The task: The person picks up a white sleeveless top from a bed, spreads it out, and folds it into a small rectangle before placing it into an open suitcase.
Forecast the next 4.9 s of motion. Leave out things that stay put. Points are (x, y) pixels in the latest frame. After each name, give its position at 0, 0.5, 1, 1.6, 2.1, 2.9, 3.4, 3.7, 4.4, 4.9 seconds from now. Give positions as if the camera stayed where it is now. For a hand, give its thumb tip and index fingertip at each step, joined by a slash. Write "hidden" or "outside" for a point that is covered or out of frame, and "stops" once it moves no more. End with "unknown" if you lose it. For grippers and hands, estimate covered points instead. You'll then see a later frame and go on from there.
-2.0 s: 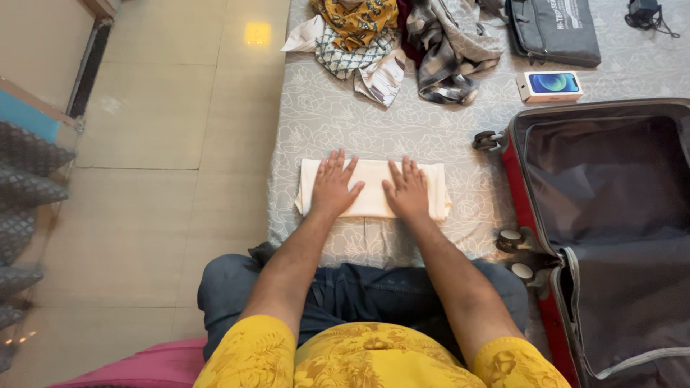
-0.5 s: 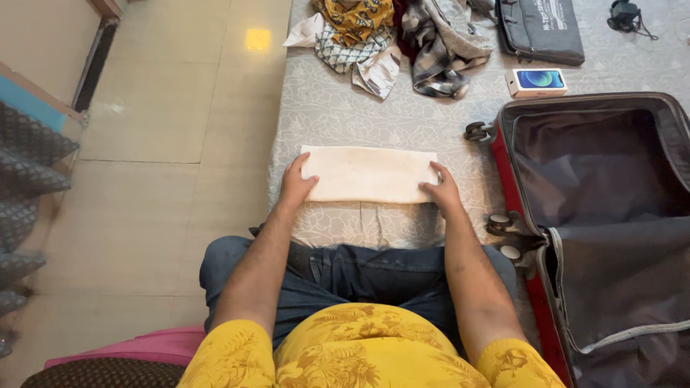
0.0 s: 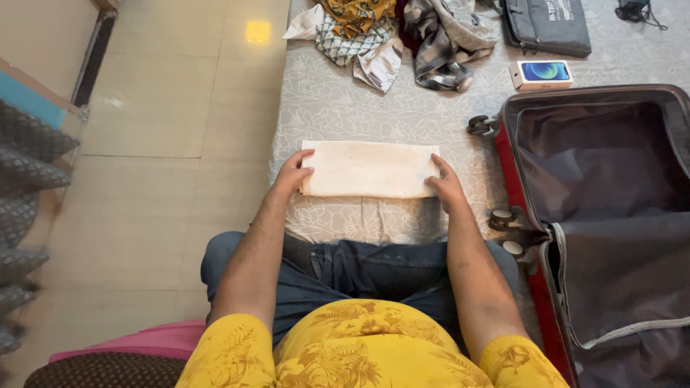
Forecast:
folded white sleeveless top: (369, 169) (371, 171) (371, 163) (366, 155) (384, 149) (372, 158) (370, 158) (372, 158) (368, 150) (367, 151)
left hand: (314, 169)/(315, 151) (320, 165)/(320, 145) (358, 148)/(355, 127) (370, 143)/(370, 132) (364, 142)/(369, 128) (348, 166)/(343, 139) (346, 164)/(334, 139) (349, 154)/(337, 131) (365, 153)/(362, 130) (363, 152)/(361, 130)
right hand: (426, 181)/(432, 156) (424, 172)/(432, 147) (390, 159)/(395, 124) (371, 171)/(383, 124) (410, 162)/(405, 152) (391, 171)/(400, 149) (394, 169)/(402, 149) (395, 168)/(402, 150) (369, 155)/(371, 133) (368, 154)/(371, 132)

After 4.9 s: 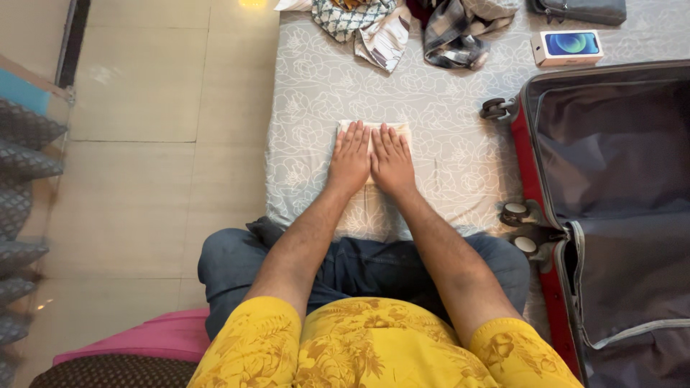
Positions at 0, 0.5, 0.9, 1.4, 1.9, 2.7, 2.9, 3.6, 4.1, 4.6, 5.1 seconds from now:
folded white sleeveless top: (372, 152) (374, 156) (373, 154) (372, 156) (374, 161) (372, 172) (378, 171) (413, 161) (488, 162) (584, 167) (645, 167)
left hand: (368, 153)/(366, 128) (370, 157)/(364, 130) (366, 160)/(356, 133) (350, 163)/(335, 133) (350, 165)/(338, 133) (338, 181)/(343, 155) (339, 176)/(345, 152) (366, 178)/(377, 136) (429, 184)/(441, 133) (531, 182)/(550, 136) (600, 188)/(624, 128)
right hand: (373, 154)/(376, 130) (379, 158)/(395, 132) (387, 160)/(403, 134) (396, 170)/(404, 142) (401, 176)/(410, 148) (405, 188)/(406, 158) (411, 187)/(413, 155) (455, 185)/(462, 144) (532, 191)/(547, 145) (629, 200)/(650, 162) (681, 197)/outside

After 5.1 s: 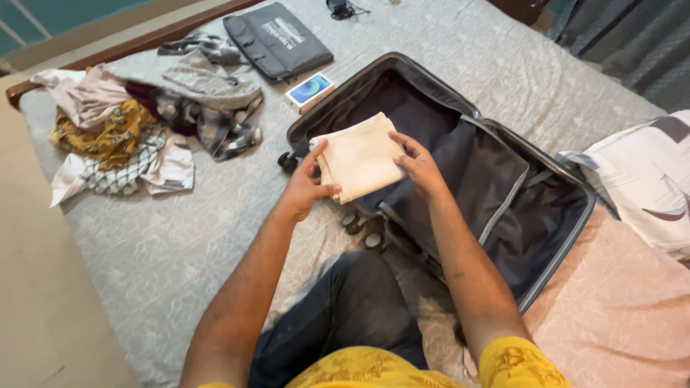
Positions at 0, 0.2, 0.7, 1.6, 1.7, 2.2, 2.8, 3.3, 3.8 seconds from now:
folded white sleeveless top: (360, 157) (371, 150) (379, 151) (382, 173) (382, 174) (380, 176) (379, 169) stops
left hand: (339, 193)/(324, 145) (356, 181)/(340, 136) (371, 171)/(344, 143) (364, 177)/(356, 176) (361, 174)/(355, 173) (357, 190)/(350, 180) (358, 172)/(360, 169) (360, 172)/(360, 160) (334, 163)/(321, 144)
right hand: (395, 160)/(391, 135) (404, 151)/(399, 128) (404, 147)/(396, 130) (403, 167)/(393, 146) (403, 167)/(393, 147) (403, 172)/(394, 155) (401, 167)/(382, 147) (399, 159)/(388, 145) (407, 159)/(412, 138)

